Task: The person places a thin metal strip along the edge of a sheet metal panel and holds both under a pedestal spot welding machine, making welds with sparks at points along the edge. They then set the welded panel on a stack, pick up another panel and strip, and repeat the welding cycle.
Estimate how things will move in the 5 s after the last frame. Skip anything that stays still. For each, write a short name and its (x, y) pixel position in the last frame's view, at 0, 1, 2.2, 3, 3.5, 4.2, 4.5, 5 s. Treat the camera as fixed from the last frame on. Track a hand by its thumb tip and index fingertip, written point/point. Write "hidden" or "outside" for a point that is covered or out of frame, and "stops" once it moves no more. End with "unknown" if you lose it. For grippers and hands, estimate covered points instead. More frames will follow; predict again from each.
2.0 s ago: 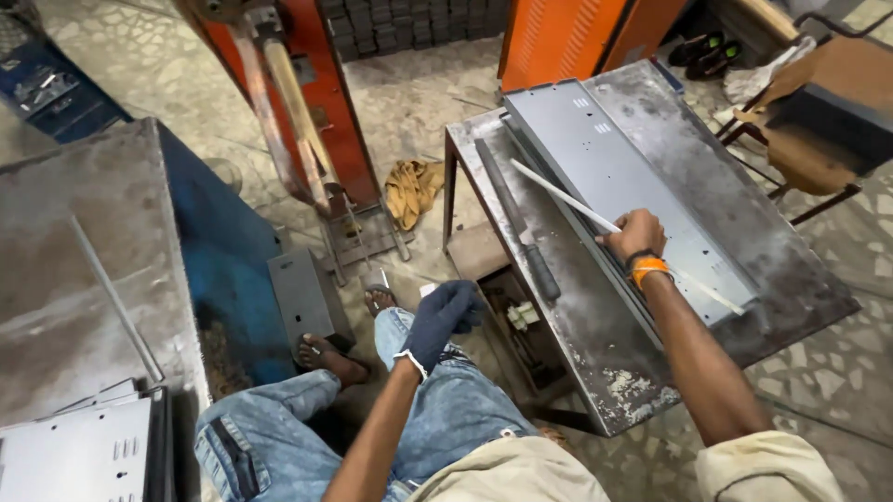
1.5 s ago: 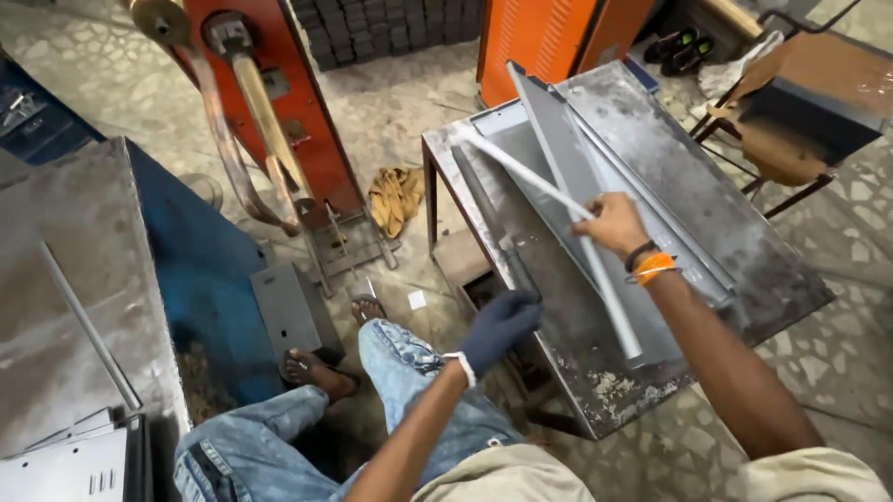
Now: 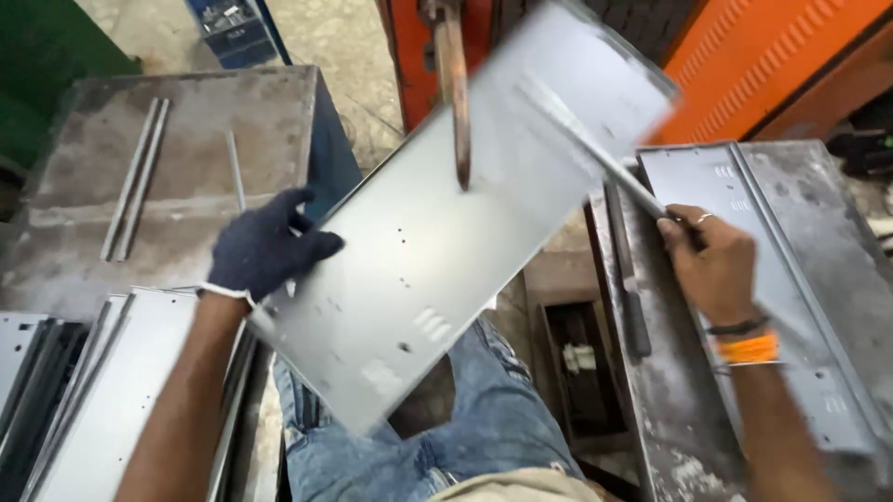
long metal spacer strip: (656, 209) (503, 131) (522, 138) (479, 129) (476, 128) (478, 127) (477, 127) (471, 127)
thin metal strip: (237, 181) (237, 181) (252, 200) (294, 204) (451, 140) (465, 134) stops
left hand: (349, 249)/(319, 200) (320, 142)/(327, 140) (260, 252)/(262, 253) (126, 246)/(128, 239) (340, 158)/(334, 147) (286, 148)/(290, 141) (296, 156)/(294, 150) (280, 139)/(286, 129)
right hand: (665, 221)/(665, 212) (511, 128)/(530, 134) (524, 143)/(535, 138) (490, 128)/(503, 121) (497, 131)/(501, 127) (511, 132)/(510, 126) (506, 130)/(509, 120) (503, 129)/(504, 119)

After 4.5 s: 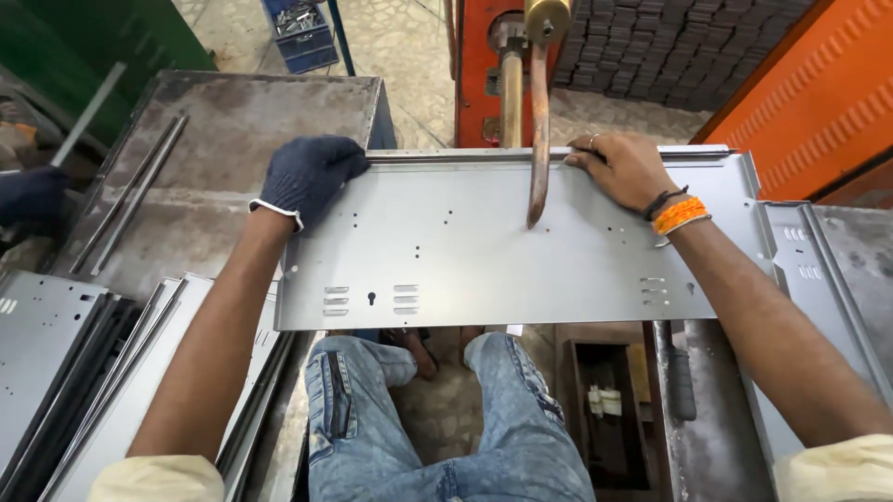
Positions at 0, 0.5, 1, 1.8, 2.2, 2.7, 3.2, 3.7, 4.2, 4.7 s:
grey sheet metal panel with vents: (519, 240) (522, 237) (530, 237) (527, 241) (524, 261) (548, 295) (604, 287) (638, 313) (692, 296) (696, 302)
long metal spacer strip: (544, 152) (540, 152) (533, 151) (534, 158) (540, 171) (575, 201) (620, 195) (656, 219) (704, 206) (712, 211)
thin metal strip: (533, 160) (534, 160) (529, 160) (530, 165) (537, 178) (571, 209) (616, 204) (651, 227) (699, 214) (707, 218)
left hand: (361, 162)/(358, 156) (350, 145)/(355, 134) (342, 133)/(352, 118) (357, 170)/(363, 159) (360, 186)/(361, 176) (375, 211)/(376, 194) (435, 206)/(427, 200) (470, 224)/(461, 222) (494, 157)/(496, 124) (499, 169)/(506, 135)
right hand: (571, 158)/(574, 147) (570, 157)/(571, 146) (561, 156)/(570, 153) (559, 159)/(563, 153) (565, 174)/(588, 180) (592, 208)/(611, 218) (635, 206)/(653, 211) (673, 231)/(688, 224) (707, 215)/(751, 222) (714, 218)/(757, 224)

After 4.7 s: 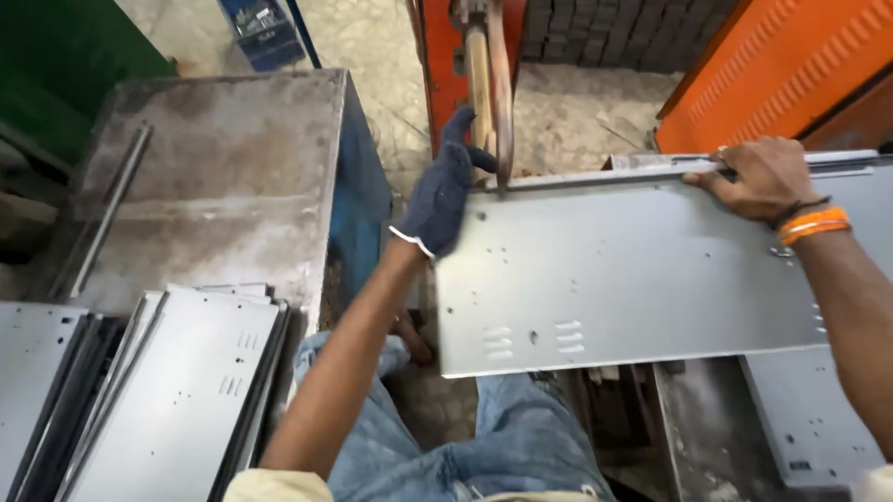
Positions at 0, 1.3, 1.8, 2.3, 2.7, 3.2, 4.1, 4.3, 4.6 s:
grey sheet metal panel with vents: (667, 268) (674, 280) (596, 273) (454, 289) (424, 293) (433, 309) (334, 324) (341, 332) (370, 333)
long metal spacer strip: (677, 173) (683, 183) (601, 177) (450, 193) (409, 199) (420, 215) (321, 229) (328, 240) (357, 253)
thin metal strip: (673, 181) (678, 191) (598, 186) (450, 201) (408, 208) (419, 224) (320, 238) (327, 249) (355, 261)
left hand: (449, 149)/(457, 112) (452, 162)/(463, 127) (427, 190)/(417, 175) (277, 228)/(265, 219) (459, 215)/(451, 191) (467, 214)/(458, 206) (371, 235)/(360, 231) (376, 238)/(365, 237) (402, 257)/(389, 254)
right hand: (684, 180)/(727, 182) (690, 191)/(733, 190) (603, 182)/(653, 186) (561, 185)/(577, 180) (537, 195)/(560, 202) (535, 204)/(540, 195) (545, 203)/(538, 199) (551, 215)/(534, 205) (556, 222)/(547, 216)

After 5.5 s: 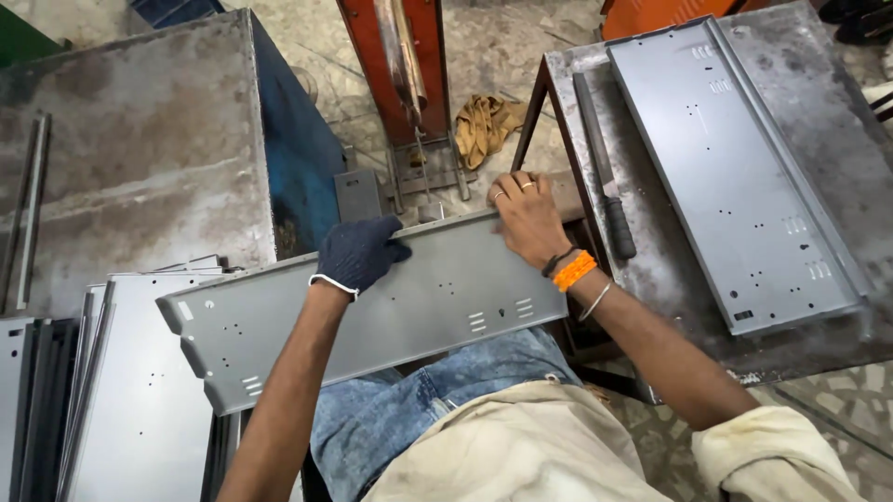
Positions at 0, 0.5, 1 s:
grey sheet metal panel with vents: (377, 307) (371, 309) (215, 373)
long metal spacer strip: (356, 251) (364, 240) (493, 255)
thin metal strip: (356, 258) (355, 252) (137, 346)
left hand: (405, 250)/(394, 236) (398, 250)/(385, 232) (171, 292)/(171, 297)
right hand: (500, 225)/(492, 200) (516, 221)/(511, 202) (563, 290)/(568, 288)

